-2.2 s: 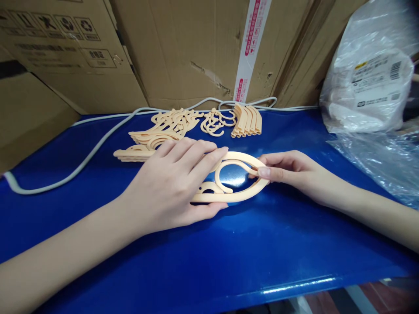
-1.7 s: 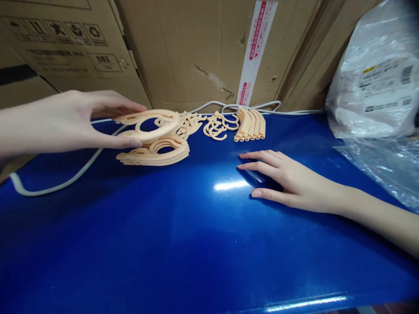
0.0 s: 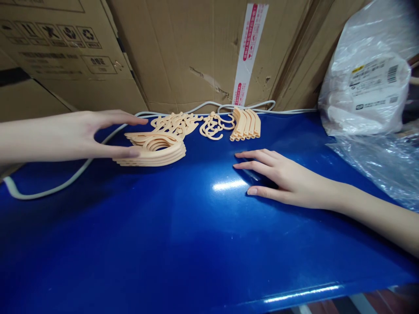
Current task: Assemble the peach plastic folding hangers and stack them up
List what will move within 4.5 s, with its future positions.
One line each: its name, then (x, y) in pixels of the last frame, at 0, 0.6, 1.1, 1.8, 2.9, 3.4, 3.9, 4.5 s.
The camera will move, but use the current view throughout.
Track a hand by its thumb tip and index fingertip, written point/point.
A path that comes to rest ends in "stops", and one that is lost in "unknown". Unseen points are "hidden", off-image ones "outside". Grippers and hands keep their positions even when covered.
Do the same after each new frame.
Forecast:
curved peach hanger arm: hidden hidden hidden hidden (257, 121) (258, 122) (261, 123) (267, 121)
curved peach hanger arm: hidden hidden hidden hidden (253, 122) (255, 123) (258, 123) (269, 119)
left hand: (141, 147)/(144, 122) (140, 136)/(137, 129) (138, 134)/(135, 127) (129, 106)/(134, 93) (210, 201)/(213, 166) (210, 201)/(213, 167) (210, 203)/(212, 168) (210, 197)/(213, 157)
right hand: (248, 195)/(234, 170) (249, 195)/(234, 170) (249, 195)/(234, 170) (248, 194)/(233, 170) (251, 113)/(261, 109) (248, 118)/(253, 116) (249, 116)/(256, 116) (260, 119)/(259, 118)

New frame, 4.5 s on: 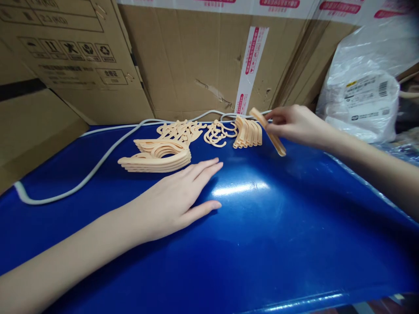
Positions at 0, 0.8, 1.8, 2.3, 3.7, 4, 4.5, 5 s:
curved peach hanger arm: (269, 131) (235, 203) (243, 211) stops
curved peach hanger arm: (271, 129) (233, 197) (241, 200) stops
peach hanger hook: hidden (215, 144) (212, 147) (253, 169) (258, 174) (256, 172) (255, 173) (257, 177)
peach hanger end clip: hidden hidden hidden hidden (160, 110) (181, 126) (231, 164) (230, 162)
peach hanger end clip: hidden hidden hidden hidden (162, 105) (183, 122) (233, 161) (232, 160)
left hand: (221, 204)/(222, 166) (208, 208)/(211, 205) (207, 165)/(196, 163) (169, 130)/(154, 133) (175, 102)/(165, 103) unknown
right hand: (264, 130)/(262, 129) (233, 208)/(232, 203) (219, 154)/(221, 157) (267, 188)/(263, 189) (279, 189)/(274, 192) (275, 186)/(271, 188) (271, 185)/(270, 187) (254, 172)/(256, 173)

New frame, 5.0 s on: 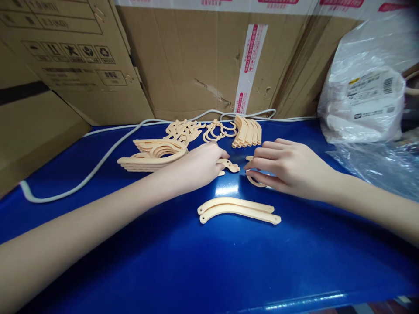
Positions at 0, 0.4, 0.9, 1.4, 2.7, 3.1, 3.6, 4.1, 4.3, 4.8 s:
curved peach hanger arm: (240, 211) (240, 211) (240, 211) (239, 205) (247, 197) (192, 197) (195, 198) (200, 183) (203, 183) (199, 188)
peach hanger hook: (251, 177) (249, 176) (249, 176) (253, 173) (239, 155) (242, 152) (245, 152) (244, 151) (242, 152) (239, 158)
peach hanger end clip: (225, 162) (216, 170) stops
peach hanger end clip: (225, 160) (217, 168) stops
left hand: (223, 163)/(228, 162) (217, 160)/(223, 151) (225, 220)/(218, 211) (223, 207)/(218, 207) (223, 183)/(218, 184) (213, 166)/(210, 185) (224, 191)/(205, 191) (216, 189)/(215, 191) (213, 191)/(219, 191) (216, 194)/(222, 186)
right hand: (249, 172)/(251, 173) (249, 163)/(249, 164) (254, 167)/(247, 168) (254, 164)/(255, 166) (236, 165)/(241, 171) (237, 164)/(234, 166) (238, 164)/(239, 163) (238, 163)/(238, 153) (237, 165)/(236, 155) (235, 169)/(233, 159)

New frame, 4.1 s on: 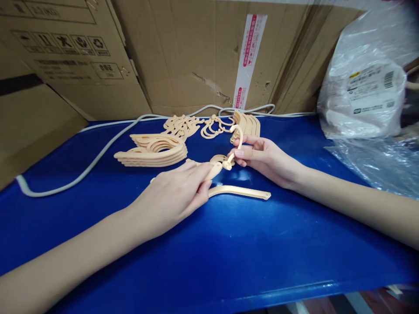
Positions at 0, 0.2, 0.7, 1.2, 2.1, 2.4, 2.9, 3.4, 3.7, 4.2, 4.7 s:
curved peach hanger arm: (196, 177) (199, 178) (196, 182) (193, 182) (192, 183) (192, 184) (192, 184) (191, 184) (192, 185) (192, 185) (189, 187)
left hand: (210, 181)/(211, 184) (208, 183)/(214, 183) (211, 186)/(217, 178) (207, 184)/(214, 173) (209, 185)/(216, 178) (209, 185)/(217, 177) (212, 187)/(217, 178) (216, 188)/(218, 179) (218, 190)/(218, 179) (218, 188)/(219, 180) (214, 187)/(217, 179)
right hand: (233, 154)/(233, 146) (232, 157)/(232, 147) (230, 161)/(229, 151) (229, 168)/(234, 152) (229, 161)/(230, 149) (231, 160)/(234, 147) (229, 161)/(231, 138) (231, 161)/(233, 140) (229, 161)/(232, 141) (231, 161)/(233, 139) (232, 163)/(232, 141)

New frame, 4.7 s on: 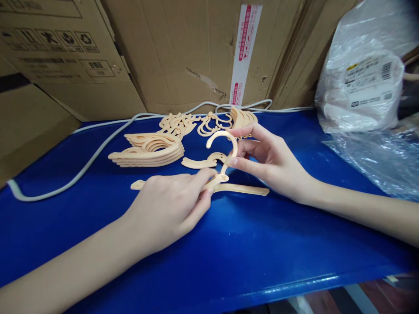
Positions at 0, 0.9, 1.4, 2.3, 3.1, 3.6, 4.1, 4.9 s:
curved peach hanger arm: (185, 187) (168, 206) (171, 209) (173, 213) (175, 212) (175, 212) (184, 207) (165, 199)
peach hanger hook: (232, 147) (201, 147) (205, 148) (209, 155) (209, 153) (212, 153) (217, 155) (231, 176)
left hand: (210, 186)/(214, 178) (211, 175)/(208, 178) (209, 172)/(216, 176) (210, 177)/(219, 176) (215, 183)/(220, 179) (213, 184)/(220, 180) (211, 188)/(214, 195) (216, 212)/(214, 205)
right hand: (228, 161)/(228, 138) (232, 179)/(227, 187) (229, 181)/(215, 175) (221, 189)/(224, 184) (221, 196)/(221, 185) (221, 196)/(225, 191) (223, 196)/(229, 191) (222, 209)/(220, 160)

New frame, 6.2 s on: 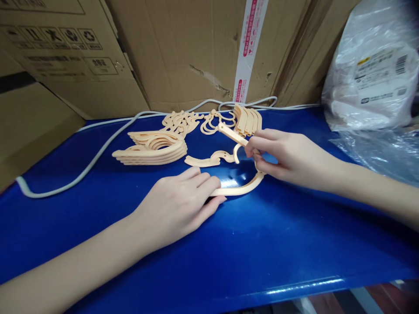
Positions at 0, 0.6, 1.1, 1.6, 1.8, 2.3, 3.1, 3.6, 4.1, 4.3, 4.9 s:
curved peach hanger arm: (236, 191) (246, 185) (249, 181) (251, 179) (251, 179) (250, 179) (242, 198) (243, 190) stops
curved peach hanger arm: (242, 141) (250, 144) (249, 147) (249, 149) (249, 150) (247, 151) (251, 152) (255, 148) (256, 145) (255, 148) (252, 157)
peach hanger hook: (238, 152) (247, 154) (248, 158) (247, 157) (247, 158) (248, 159) (249, 165) (250, 159) (252, 158) (250, 161) (248, 166)
peach hanger end clip: (211, 159) (211, 159) (217, 157) (214, 162) (212, 164) (213, 166) (205, 172) stops
peach hanger end clip: (211, 157) (211, 157) (218, 155) (215, 160) (213, 162) (215, 160) (209, 183) (215, 185) (217, 190) (214, 196) (216, 199)
left hand: (222, 195)/(214, 193) (217, 185)/(220, 181) (218, 185)/(225, 164) (216, 182)/(216, 168) (206, 178)/(212, 169) (196, 168)/(215, 158) (212, 187)/(204, 193) (219, 187)/(216, 194) (221, 193)/(212, 208) (223, 200)/(208, 204) (221, 197)/(201, 204)
right hand: (258, 158)/(252, 160) (264, 160)/(257, 162) (265, 157)/(256, 158) (262, 154)/(255, 159) (261, 154)/(254, 159) (255, 162)/(248, 161) (249, 197)/(241, 196) (245, 196)/(241, 188) (244, 197)/(239, 188) (243, 198)/(247, 193) (242, 198)/(250, 199)

